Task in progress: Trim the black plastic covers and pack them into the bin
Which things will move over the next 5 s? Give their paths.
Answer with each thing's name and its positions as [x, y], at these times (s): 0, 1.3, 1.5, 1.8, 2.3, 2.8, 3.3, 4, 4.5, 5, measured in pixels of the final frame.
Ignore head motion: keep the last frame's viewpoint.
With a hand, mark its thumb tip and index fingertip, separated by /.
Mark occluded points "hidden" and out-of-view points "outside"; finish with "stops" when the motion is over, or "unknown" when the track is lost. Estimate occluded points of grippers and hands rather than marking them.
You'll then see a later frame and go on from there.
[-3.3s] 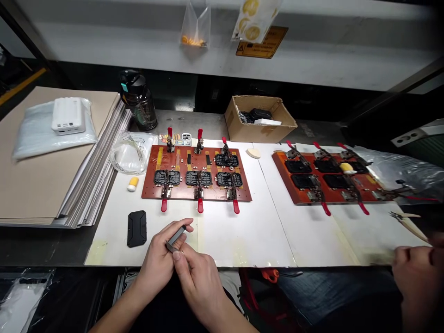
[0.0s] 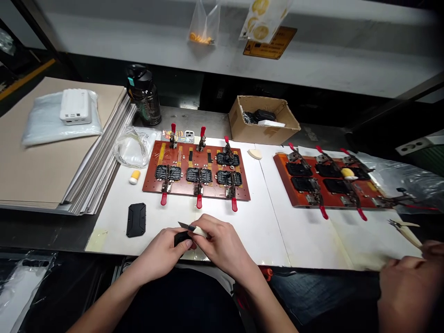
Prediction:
black plastic cover: [182, 239] [187, 229] [186, 243] [180, 228] [183, 227] [183, 226] [186, 228] [187, 231] [174, 224] [174, 224]
slim utility knife: [198, 231] [216, 233] [202, 241] [211, 226] [185, 244] [188, 237] [218, 230] [235, 231] [225, 228] [224, 226]
left hand: [193, 240]/[202, 238] [185, 226]/[185, 220] [195, 250]/[202, 241] [186, 230]/[192, 220] [180, 236]/[191, 219] [184, 231]/[192, 216] [191, 231]/[196, 218] [179, 230]/[199, 230] [141, 224]/[129, 205] [136, 224]/[136, 214]
right hand: [197, 233]/[190, 236] [198, 226]/[198, 228] [192, 239]/[190, 235] [205, 226]/[201, 238] [181, 239]/[177, 246] [186, 234]/[188, 250] [208, 225]/[207, 222] [227, 226]/[227, 233] [222, 227]/[223, 216] [215, 229]/[211, 230]

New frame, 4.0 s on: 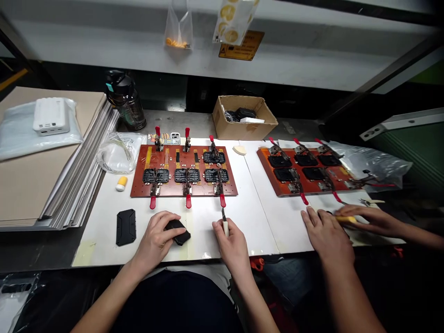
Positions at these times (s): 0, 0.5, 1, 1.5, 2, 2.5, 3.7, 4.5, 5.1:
black plastic cover: [178, 232] [165, 226] [165, 226] [165, 226] [170, 227] stops
black plastic cover: [126, 227] [125, 226] [124, 231] [138, 253] [111, 245] [135, 228] [140, 230] [153, 224] [153, 224]
slim utility knife: [225, 227] [216, 224] [215, 223] [222, 230] stops
yellow and white applicator: [121, 183] [121, 183] [121, 183] [121, 183] [121, 183] [121, 183] [204, 228] [192, 229] [187, 222]
left hand: [169, 232]/[189, 229] [130, 230]/[117, 213] [125, 230]/[125, 221] [126, 240]/[164, 238] [99, 236]/[140, 226] [130, 225]/[117, 209] [140, 231]/[139, 216] [154, 236]/[153, 220] [175, 242]/[179, 226]
right hand: [216, 222]/[217, 229] [212, 223]/[213, 213] [204, 226]/[201, 227] [177, 234]/[173, 226] [166, 232]/[168, 210] [182, 224]/[177, 223] [206, 223]/[200, 223] [193, 249]/[192, 243] [194, 252]/[194, 244]

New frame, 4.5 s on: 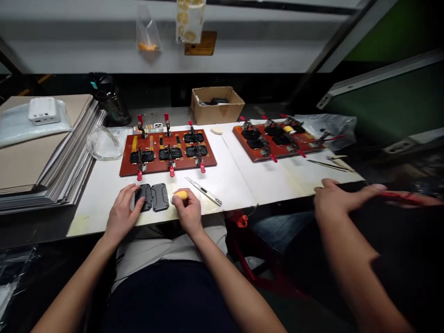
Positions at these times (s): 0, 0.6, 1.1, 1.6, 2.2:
yellow and white applicator: [180, 196] [175, 193] [164, 205] [165, 206] [179, 198]
left hand: [143, 198]/[142, 186] [164, 204]/[166, 191] [159, 207]/[164, 191] [161, 208]/[167, 190] [162, 204]/[165, 185]
right hand: [175, 196]/[176, 196] [176, 199]/[177, 196] [171, 204]/[176, 195] [178, 199]/[179, 190] [175, 193]/[176, 186]

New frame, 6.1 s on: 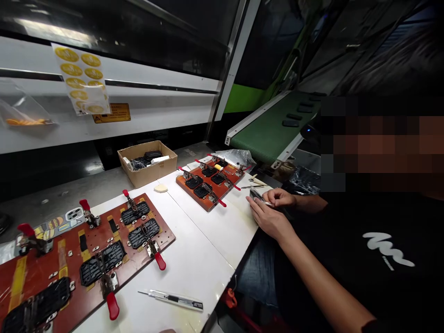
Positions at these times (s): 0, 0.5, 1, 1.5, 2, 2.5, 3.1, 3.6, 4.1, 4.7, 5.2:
right hand: [255, 213]/[250, 210] [256, 199]/[251, 190] outside/[136, 327] outside outside outside outside outside outside outside outside

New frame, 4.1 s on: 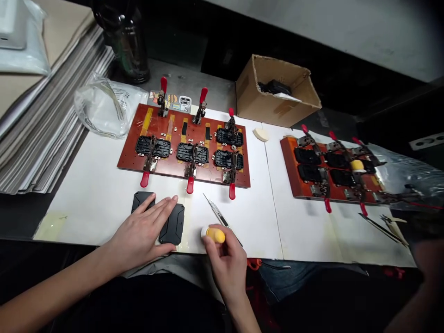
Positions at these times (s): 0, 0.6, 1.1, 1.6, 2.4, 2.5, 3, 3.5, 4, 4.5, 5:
yellow and white applicator: [213, 236] [185, 242] [207, 235] [146, 227] [154, 237] [149, 249] [152, 225] [162, 204] [156, 207] [148, 217] [152, 246]
left hand: [175, 243]/[179, 201] [175, 240]/[181, 199] [161, 240]/[163, 199] [141, 233]/[149, 202] stops
right hand: [205, 242]/[207, 235] [193, 232]/[198, 219] [200, 235]/[203, 225] [147, 230]/[146, 219] [150, 240]/[149, 237] [149, 243]/[148, 242] [150, 233]/[151, 228] [157, 204]/[158, 199] [154, 217]/[153, 212] [150, 223]/[149, 218] [154, 241]/[153, 243]

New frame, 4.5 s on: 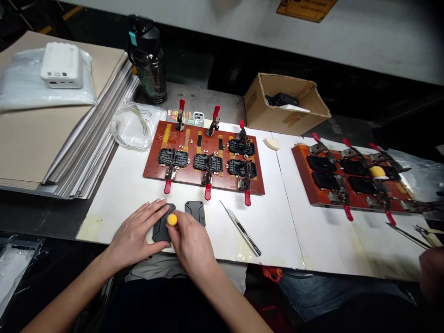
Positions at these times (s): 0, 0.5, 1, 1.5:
yellow and white applicator: [171, 220] [176, 248] [178, 221] [175, 212]
right hand: [173, 226]/[172, 222] [177, 243]/[177, 245] [176, 226]/[176, 225] [175, 218]/[175, 213]

